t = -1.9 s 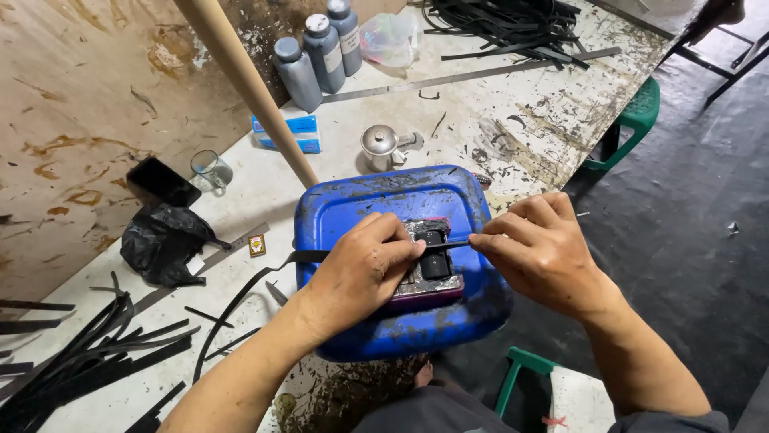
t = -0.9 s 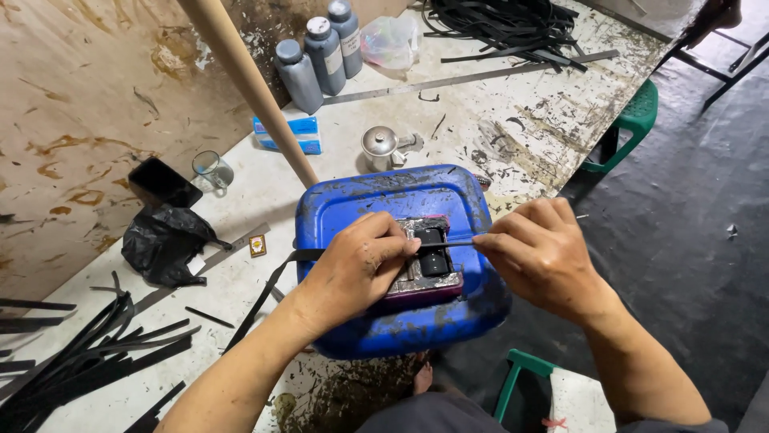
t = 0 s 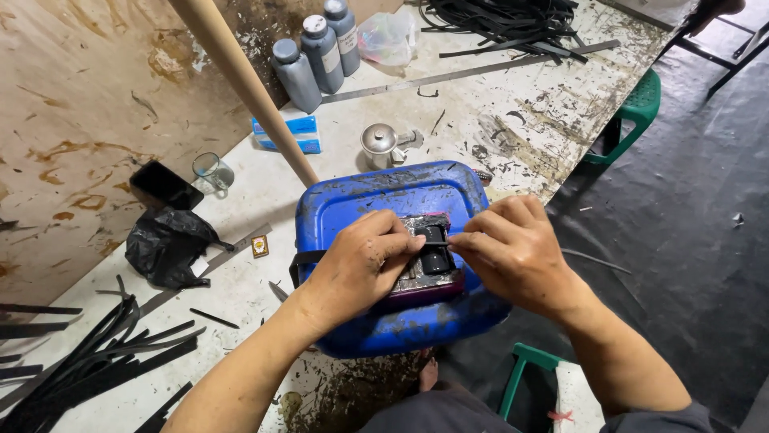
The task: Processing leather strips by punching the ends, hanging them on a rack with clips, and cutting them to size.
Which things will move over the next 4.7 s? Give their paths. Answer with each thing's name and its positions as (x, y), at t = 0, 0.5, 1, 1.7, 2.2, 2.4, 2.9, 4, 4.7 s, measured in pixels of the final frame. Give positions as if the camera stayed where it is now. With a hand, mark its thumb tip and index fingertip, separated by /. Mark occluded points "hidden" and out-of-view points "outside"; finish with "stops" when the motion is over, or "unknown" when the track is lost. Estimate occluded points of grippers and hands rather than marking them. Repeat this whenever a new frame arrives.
black leather strip: (435, 243) (434, 243) (435, 242) (445, 242) (446, 241) (435, 243) (438, 241) (436, 240) (456, 240)
right hand: (455, 235)/(458, 245) (453, 236)/(457, 247) (454, 233)/(454, 244) (489, 235)/(496, 244) (486, 235)/(491, 243) (450, 240)/(456, 241) (458, 237)/(465, 241) (453, 234)/(458, 242) (483, 232)/(488, 242)

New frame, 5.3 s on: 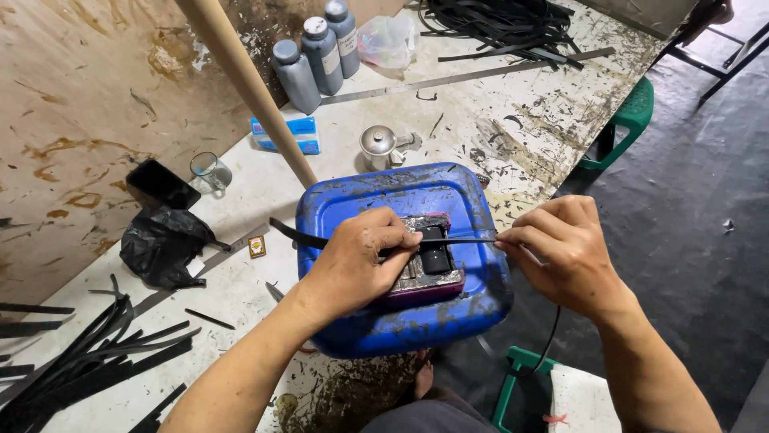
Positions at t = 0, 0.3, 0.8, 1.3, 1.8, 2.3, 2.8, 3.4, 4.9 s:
black leather strip: (466, 241) (439, 240) (436, 242) (440, 241) (444, 240) (448, 239) (449, 240) (438, 239) (481, 240)
left hand: (411, 245)/(415, 251) (412, 244)/(416, 250) (411, 245)/(416, 250) (412, 244)/(416, 249) (411, 245)/(416, 248) (412, 243)/(417, 246) (413, 246)/(418, 247) (412, 246)/(417, 245) (442, 241)/(456, 220)
right hand: (502, 237)/(507, 242) (453, 232)/(459, 242) (450, 234)/(454, 245) (453, 237)/(460, 243) (464, 236)/(467, 240) (468, 239)/(474, 241) (467, 239)/(473, 239) (450, 233)/(457, 241) (502, 237)/(508, 243)

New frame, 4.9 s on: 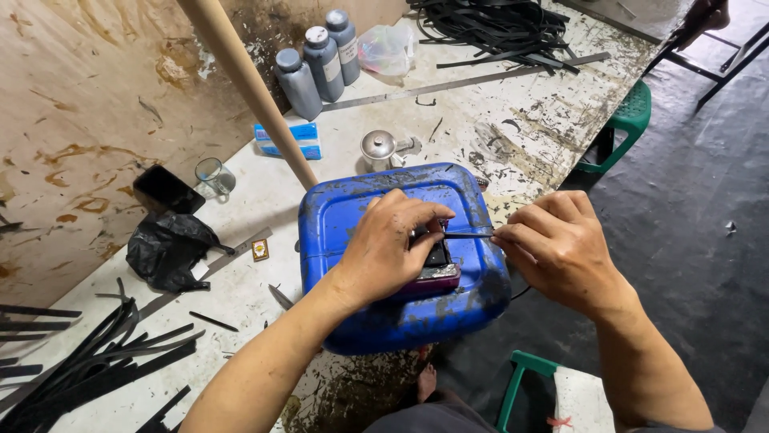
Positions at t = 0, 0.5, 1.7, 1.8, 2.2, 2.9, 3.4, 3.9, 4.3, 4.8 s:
black leather strip: (477, 236) (489, 238) (453, 418) (453, 430) outside outside outside outside outside outside
left hand: (439, 237)/(452, 217) (450, 235)/(462, 209) (423, 399)/(422, 403) (424, 409)/(423, 422) outside outside outside outside outside outside
right hand: (497, 233)/(503, 238) (512, 235)/(522, 243) outside outside outside outside outside outside outside outside

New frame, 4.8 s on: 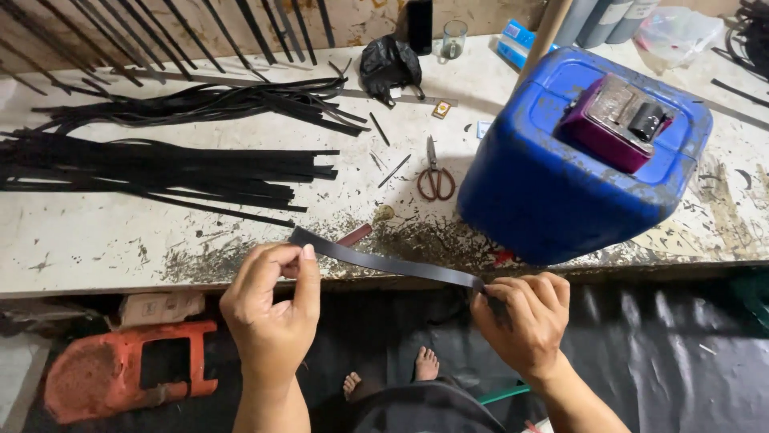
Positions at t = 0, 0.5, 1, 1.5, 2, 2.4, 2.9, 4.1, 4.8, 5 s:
black leather strip: (433, 273) (255, 306) (54, 345) outside outside outside outside hidden hidden hidden
left hand: (304, 248)/(306, 262) (151, 321)/(153, 324) outside outside outside outside outside unknown
right hand: (478, 285)/(489, 295) (301, 301)/(309, 315) (79, 333)/(85, 339) outside outside outside outside outside unknown

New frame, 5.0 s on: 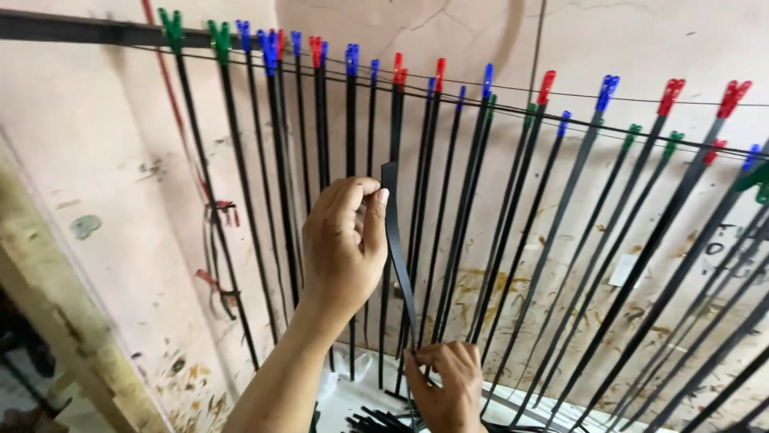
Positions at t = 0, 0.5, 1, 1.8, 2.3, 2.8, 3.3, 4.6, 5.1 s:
black leather strip: (410, 313) (440, 278) (473, 262) (476, 260) (448, 248) (445, 240) (445, 246) (325, 236) (320, 241)
green plastic clothespin: hidden hidden outside (581, 127) (496, 94) (471, 105) (470, 110) (324, 79) (314, 76)
left hand: (378, 193)/(380, 198) (442, 170)/(439, 179) (481, 179)/(479, 184) (485, 174)/(488, 180) (464, 159)/(465, 165) (455, 147)/(452, 157) (456, 143)/(456, 152) (336, 221)/(337, 207) (331, 225)/(330, 211)
right hand: (407, 352)/(419, 364) (447, 327)/(460, 340) (712, 197)/outside (560, 139)/(573, 110) (497, 89)/(498, 75) (460, 82)/(466, 83) (460, 96)/(459, 81) (311, 54)/(325, 61) (304, 48)/(319, 62)

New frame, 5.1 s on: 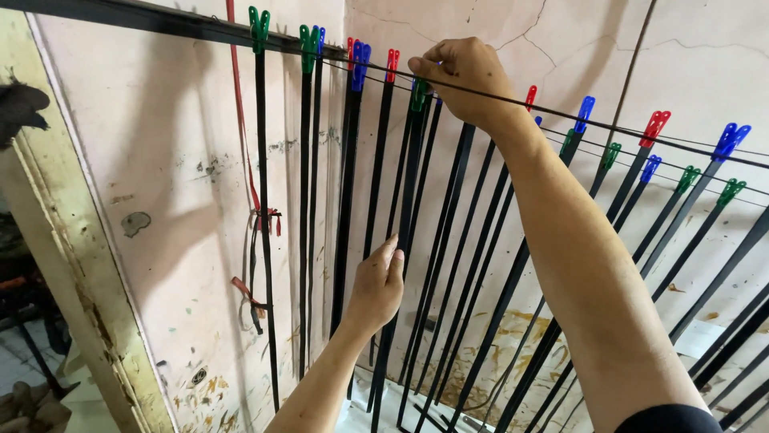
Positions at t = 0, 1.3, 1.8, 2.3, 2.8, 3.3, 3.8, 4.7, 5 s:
black leather strip: (395, 271) (384, 283) (385, 309) (385, 309) (385, 309) (385, 309) (385, 309) hidden hidden
left hand: (401, 252)/(396, 235) (389, 265)/(384, 244) (407, 390)/(409, 359) outside outside outside outside outside outside
right hand: (410, 61)/(419, 77) (418, 174)/(421, 148) (428, 326)/(431, 298) outside outside outside outside outside outside

